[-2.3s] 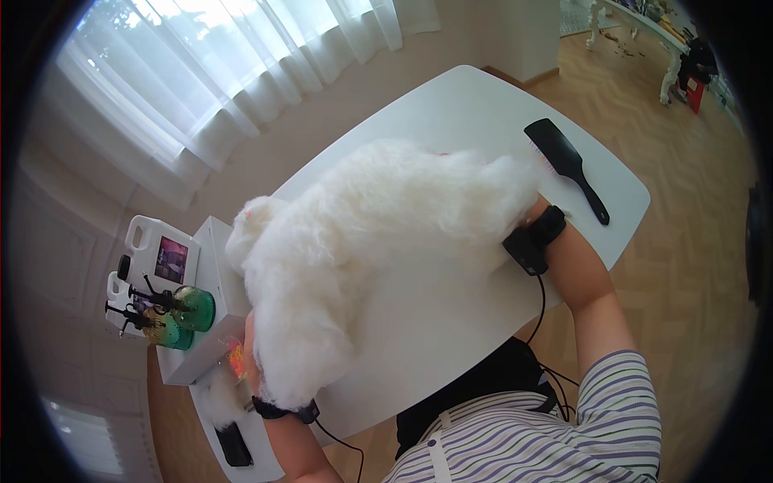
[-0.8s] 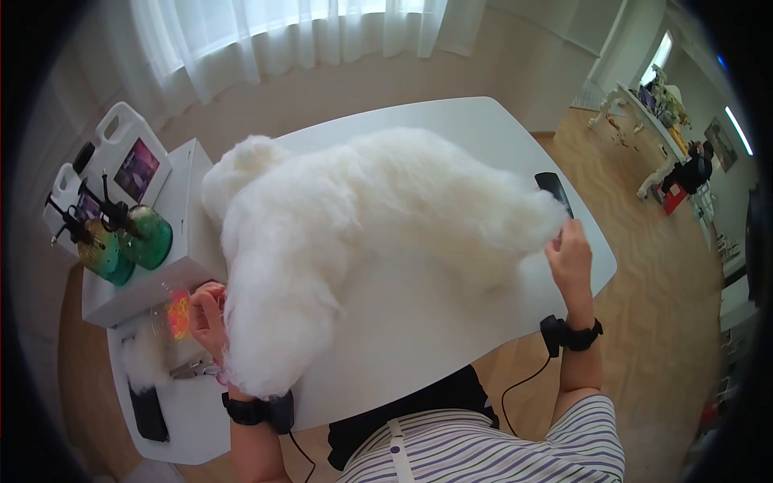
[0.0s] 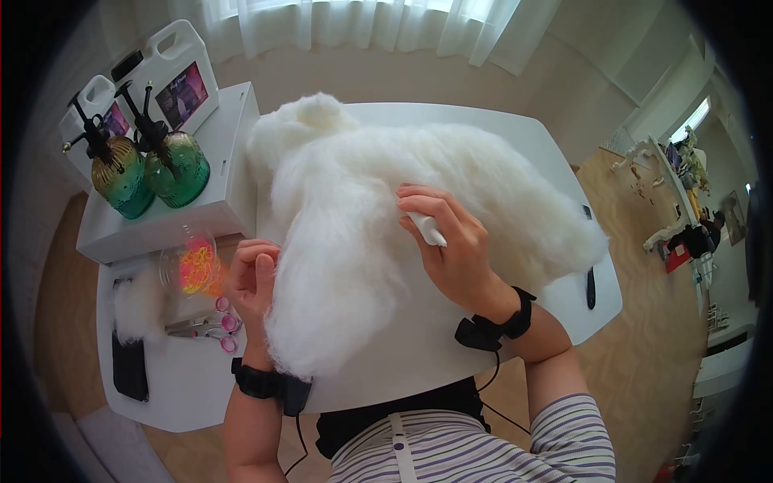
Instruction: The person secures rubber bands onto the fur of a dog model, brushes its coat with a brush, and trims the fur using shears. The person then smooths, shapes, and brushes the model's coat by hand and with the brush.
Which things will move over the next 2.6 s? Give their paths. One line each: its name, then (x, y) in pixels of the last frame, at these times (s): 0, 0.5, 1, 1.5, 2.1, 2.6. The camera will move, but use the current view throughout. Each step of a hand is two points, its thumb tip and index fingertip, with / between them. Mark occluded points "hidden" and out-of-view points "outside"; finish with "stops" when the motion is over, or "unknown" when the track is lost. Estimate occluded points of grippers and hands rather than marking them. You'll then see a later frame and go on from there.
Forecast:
small white comb: (424, 226) (426, 227) (408, 276) (525, 254) (466, 250) (462, 284)
left hand: (265, 252)/(275, 254) (252, 277)/(272, 259) (286, 326)/(288, 274) (280, 321)/(288, 273) (271, 319)/(288, 271) (274, 315)/(286, 268)
right hand: (406, 221)/(404, 206) (406, 223)/(408, 207) (378, 280)/(380, 261) (493, 251)/(522, 240) (460, 236)/(458, 227) (456, 273)/(450, 265)

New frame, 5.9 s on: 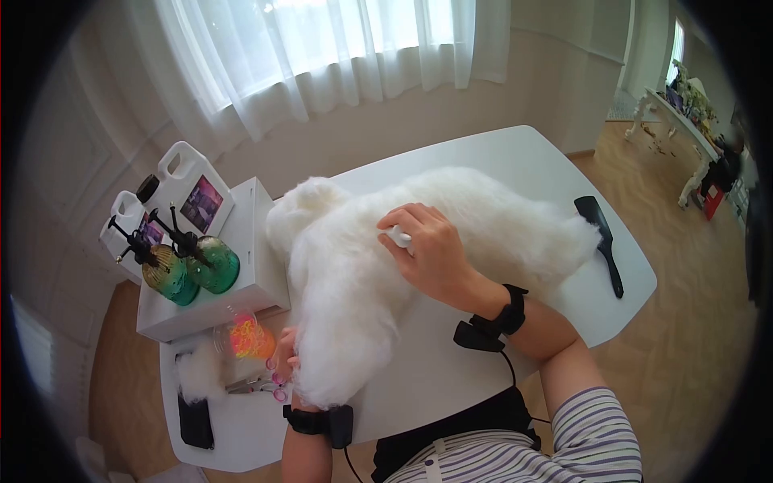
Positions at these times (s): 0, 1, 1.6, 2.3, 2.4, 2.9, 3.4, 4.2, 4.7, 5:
fluffy white dog model: hidden (383, 234) (381, 243) (374, 245) (375, 244) (377, 240) (413, 235) stops
small white comb: (397, 235) (389, 265) (447, 251) (422, 248) (398, 264) (512, 252) hidden hidden hidden hidden
right hand: (381, 244)/(381, 238) (386, 268)/(384, 263) (477, 241)/(467, 229) (475, 240)/(468, 233) (467, 247)/(456, 242) (544, 249)/(560, 248) (589, 253)/(590, 241) (558, 250)/(564, 239) (524, 174)/(500, 201) (509, 196)/(496, 216)

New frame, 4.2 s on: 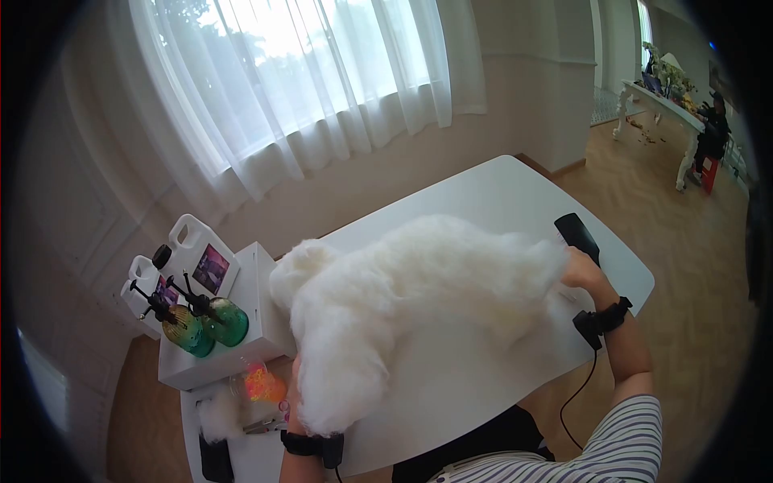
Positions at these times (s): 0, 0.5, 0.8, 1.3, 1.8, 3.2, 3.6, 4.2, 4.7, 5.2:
fluffy white dog model: (399, 284) (397, 283) (398, 285) (393, 281) (402, 280) (363, 276) (356, 275) (349, 275) (360, 273) (362, 268)
left hand: (285, 344)/(306, 333) (288, 315)/(322, 308) (294, 319)/(327, 311) (289, 327)/(317, 317) (311, 343)/(300, 315) (279, 337)/(291, 320) (274, 338)/(284, 322) (303, 361)/(294, 341) (367, 381)/(297, 349) (367, 370)/(311, 337)
right hand: (546, 272)/(551, 261) (483, 215)/(473, 241) (474, 237)/(469, 256) (490, 255)/(470, 251) (489, 275)/(473, 231) (489, 303)/(483, 226) (472, 291)/(466, 208) (486, 278)/(489, 223) (483, 285)/(486, 237) (478, 282)/(484, 241)

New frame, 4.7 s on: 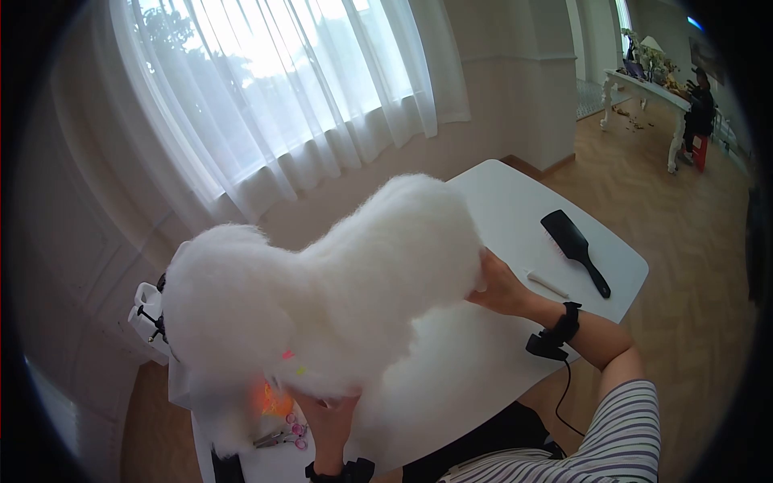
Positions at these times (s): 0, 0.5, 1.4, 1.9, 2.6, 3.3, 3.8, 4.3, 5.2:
fluffy white dog model: (344, 290) (346, 285) (328, 295) (330, 302) (348, 310) (348, 307) (327, 318) (333, 316) (293, 325)
left hand: (358, 389)/(293, 363) (359, 379)/(305, 351) (381, 391)/(340, 378) (304, 382)/(295, 365) (340, 386)/(333, 367) (348, 391)/(342, 380) (363, 400)/(354, 379) (325, 399)/(340, 383) (332, 431)/(310, 434)
right hand: (462, 292)/(462, 247) (459, 290)/(461, 251) (436, 250)/(433, 221) (425, 276)/(434, 239) (376, 279)/(375, 247) (415, 272)/(413, 247) (504, 323)/(499, 298) (428, 395)/(436, 334) (361, 415)/(340, 427)

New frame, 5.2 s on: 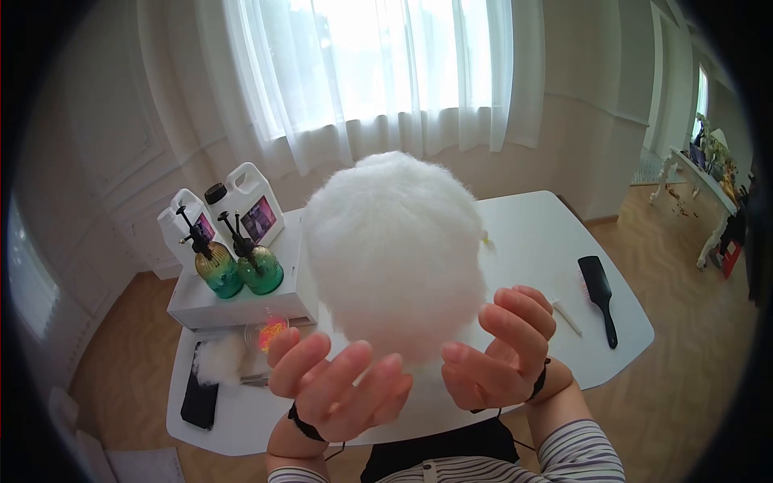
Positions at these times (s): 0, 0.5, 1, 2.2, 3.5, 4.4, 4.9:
left hand: (400, 369)/(388, 365) (381, 371)/(350, 336) (422, 367)/(401, 315) (395, 345)/(372, 337) (423, 380)/(402, 364) (279, 272)/(282, 252) (265, 293)/(245, 262)
right hand: (437, 357)/(432, 359) (441, 367)/(447, 319) (430, 356)/(423, 292) (435, 333)/(436, 316) (427, 355)/(462, 263) (537, 248)/(519, 228) (520, 288)/(528, 218)

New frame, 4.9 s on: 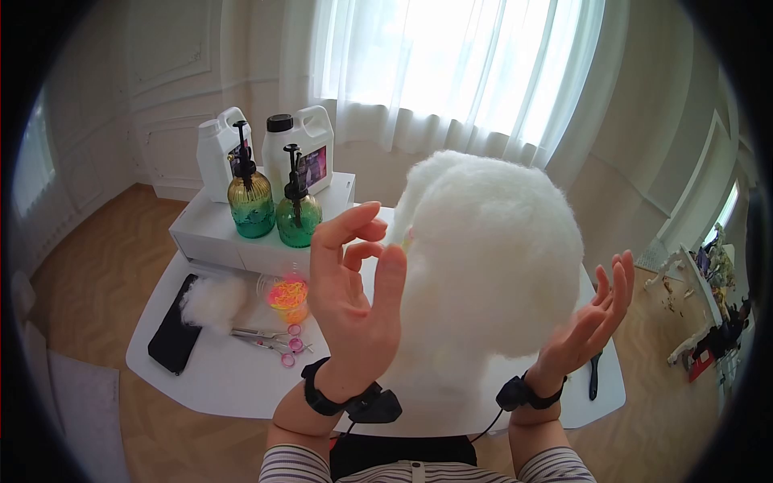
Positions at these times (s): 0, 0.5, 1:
left hand: (388, 248)/(370, 205) (422, 272)/(426, 233) (421, 286)/(478, 219)
right hand: (608, 311)/(617, 260) (591, 331)/(579, 262) (570, 325)/(577, 246)

